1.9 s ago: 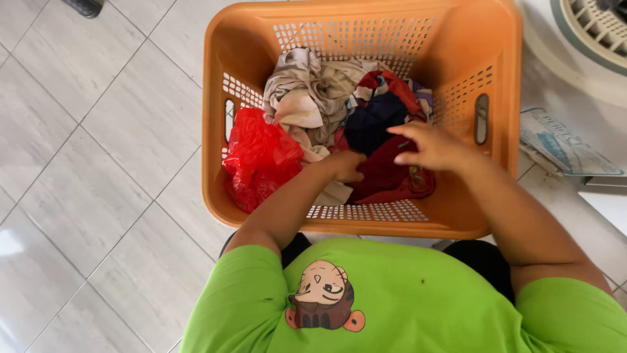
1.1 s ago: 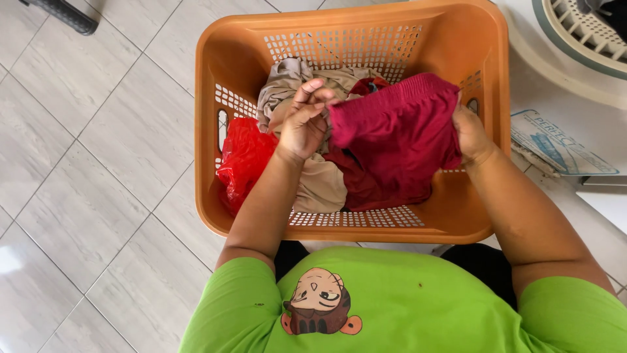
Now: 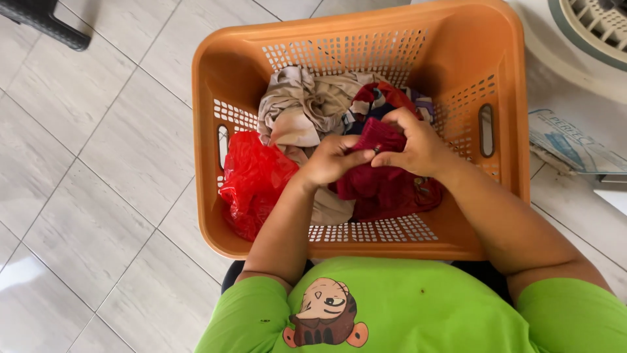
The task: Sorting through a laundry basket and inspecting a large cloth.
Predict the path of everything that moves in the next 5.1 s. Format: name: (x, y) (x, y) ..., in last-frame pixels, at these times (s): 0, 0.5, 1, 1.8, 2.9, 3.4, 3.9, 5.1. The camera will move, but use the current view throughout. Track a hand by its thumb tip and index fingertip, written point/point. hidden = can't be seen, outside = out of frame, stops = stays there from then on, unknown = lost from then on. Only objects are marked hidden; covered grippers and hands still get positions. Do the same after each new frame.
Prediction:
magenta underwear: (374, 162) (344, 139) (367, 112) (386, 132) (385, 90) hidden hidden hidden
navy blue underwear: (372, 116) (372, 116) (372, 116) (372, 116) (372, 116) (372, 116) (375, 151) (365, 131)
left hand: (370, 157)/(372, 152) (294, 116)/(306, 111) (307, 113)/(306, 120) (338, 143)/(344, 130) (335, 123)/(340, 88) (306, 101)/(308, 81) (323, 110)/(325, 95) (338, 122)/(330, 107)
right hand: (372, 164)/(382, 127) (391, 163)/(415, 152) (427, 114)/(427, 87) (435, 94)/(441, 98) (414, 106)/(414, 72) (479, 84)/(482, 67) (384, 128)/(374, 121) (407, 133)/(407, 85)

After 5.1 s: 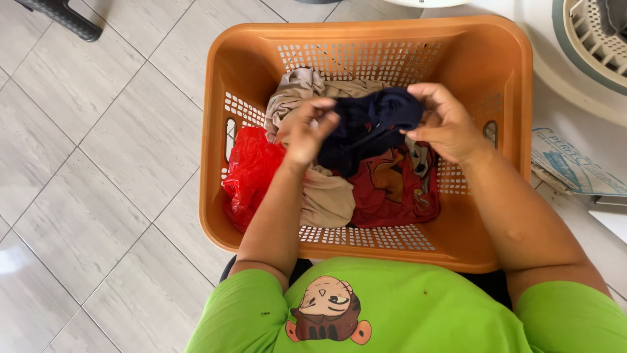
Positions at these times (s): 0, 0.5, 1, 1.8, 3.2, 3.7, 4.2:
navy blue underwear: (367, 125) (371, 117) (381, 101) (400, 160) (370, 125) (359, 104) (404, 111)
left hand: (338, 117)/(332, 101) (331, 113)/(330, 99) (298, 105)/(301, 82) (380, 157)/(389, 126) (345, 132)/(344, 105) (291, 86)/(289, 83) (325, 114)/(334, 101)
right hand: (407, 133)/(410, 85) (433, 110)/(429, 89) (451, 81)/(454, 67) (390, 146)/(385, 135) (408, 133)/(406, 117) (427, 116)/(425, 92) (470, 65)/(422, 87)

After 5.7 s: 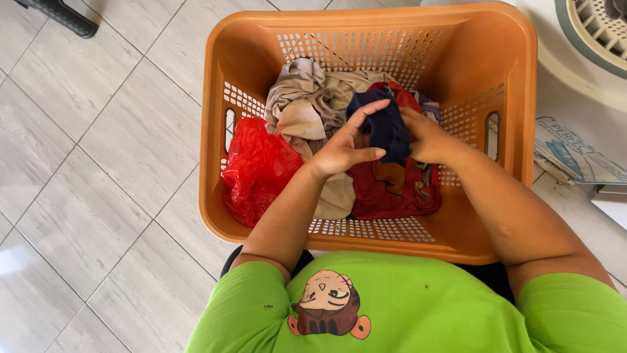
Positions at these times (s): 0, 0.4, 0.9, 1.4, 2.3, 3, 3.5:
navy blue underwear: (382, 124) (384, 118) (392, 136) (363, 105) (351, 130) (468, 64) hidden
left hand: (384, 156)/(386, 98) (387, 146)/(394, 111) (381, 144)/(379, 122) (298, 91)/(307, 80) (350, 144)/(347, 105) (340, 131)/(343, 95) (347, 124)/(346, 100)
right hand: (394, 153)/(386, 114) (404, 137)/(395, 107) (396, 141)/(398, 125) (445, 89)/(442, 82) (361, 139)/(364, 108) (510, 54)/(508, 47) (504, 71)/(530, 46)

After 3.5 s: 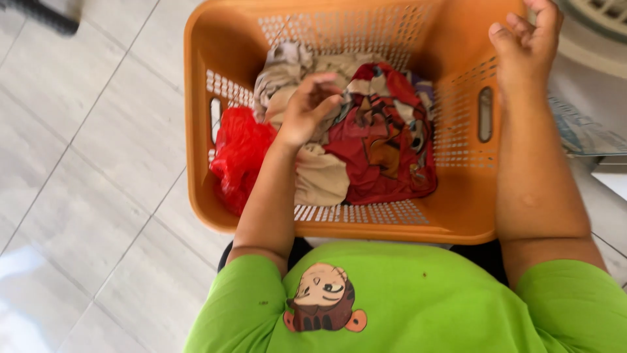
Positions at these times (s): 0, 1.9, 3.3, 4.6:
large beige cloth: (294, 98) (373, 108) outside (315, 88)
left hand: (336, 102)/(334, 76) (415, 198)/(413, 138) outside (248, 47)/(260, 31)
right hand: (499, 31)/(526, 0) (385, 117)/(391, 103) outside outside

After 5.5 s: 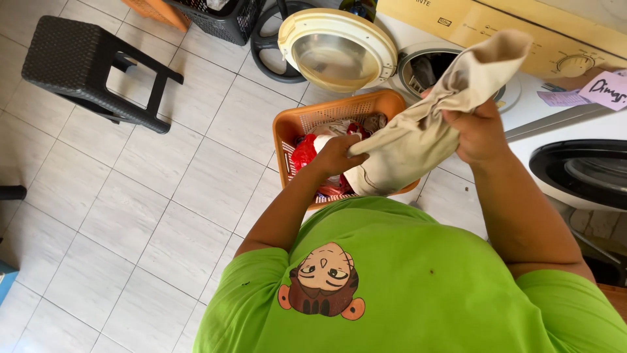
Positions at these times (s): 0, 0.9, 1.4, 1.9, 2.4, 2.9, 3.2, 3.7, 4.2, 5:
large beige cloth: (421, 127) (416, 125) (354, 135) (382, 160) (384, 158) (402, 148) (399, 151) (402, 149) (390, 167) (392, 152)
left hand: (364, 158)/(359, 150) (288, 115)/(298, 109) (374, 124)/(376, 95) (381, 151)/(371, 97) (362, 122)/(371, 117) (364, 221)/(387, 193) (351, 309)/(412, 274) (387, 260)/(436, 206) (395, 147)/(413, 109) (369, 121)/(382, 116)
right hand: (437, 113)/(441, 85) (541, 85)/(553, 69) (375, 151)/(398, 108) (390, 127)/(398, 144) (422, 133)/(418, 122) (438, 124)/(426, 115) (432, 122)/(420, 119) (447, 121)/(432, 113) (412, 142)/(410, 113) (425, 145)/(449, 103)

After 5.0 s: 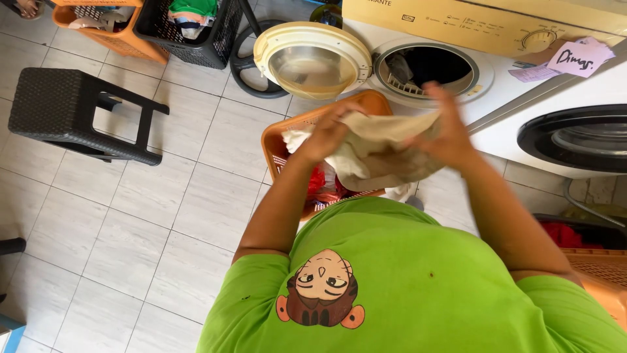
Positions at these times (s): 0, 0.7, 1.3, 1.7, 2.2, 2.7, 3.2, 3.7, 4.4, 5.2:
large beige cloth: (377, 149) (373, 157) (364, 152) (387, 139) (365, 142) (378, 154) (434, 147) (485, 173) (539, 195) (555, 198)
left hand: (350, 122)/(362, 114) (343, 145)/(348, 131) (367, 155)/(360, 129) (338, 131)/(345, 125) (368, 130)/(374, 117) (368, 152)/(369, 131) (403, 149)/(403, 139) (502, 144)/(507, 136) (507, 167)/(505, 152) (507, 186)/(486, 164)
right hand: (409, 137)/(426, 93) (390, 135)/(387, 115) (384, 140)/(386, 135) (417, 108)/(416, 98) (387, 152)/(407, 94) (400, 140)/(395, 126) (505, 122)/(510, 109) (495, 192)/(514, 176) (601, 201)/(607, 185) outside

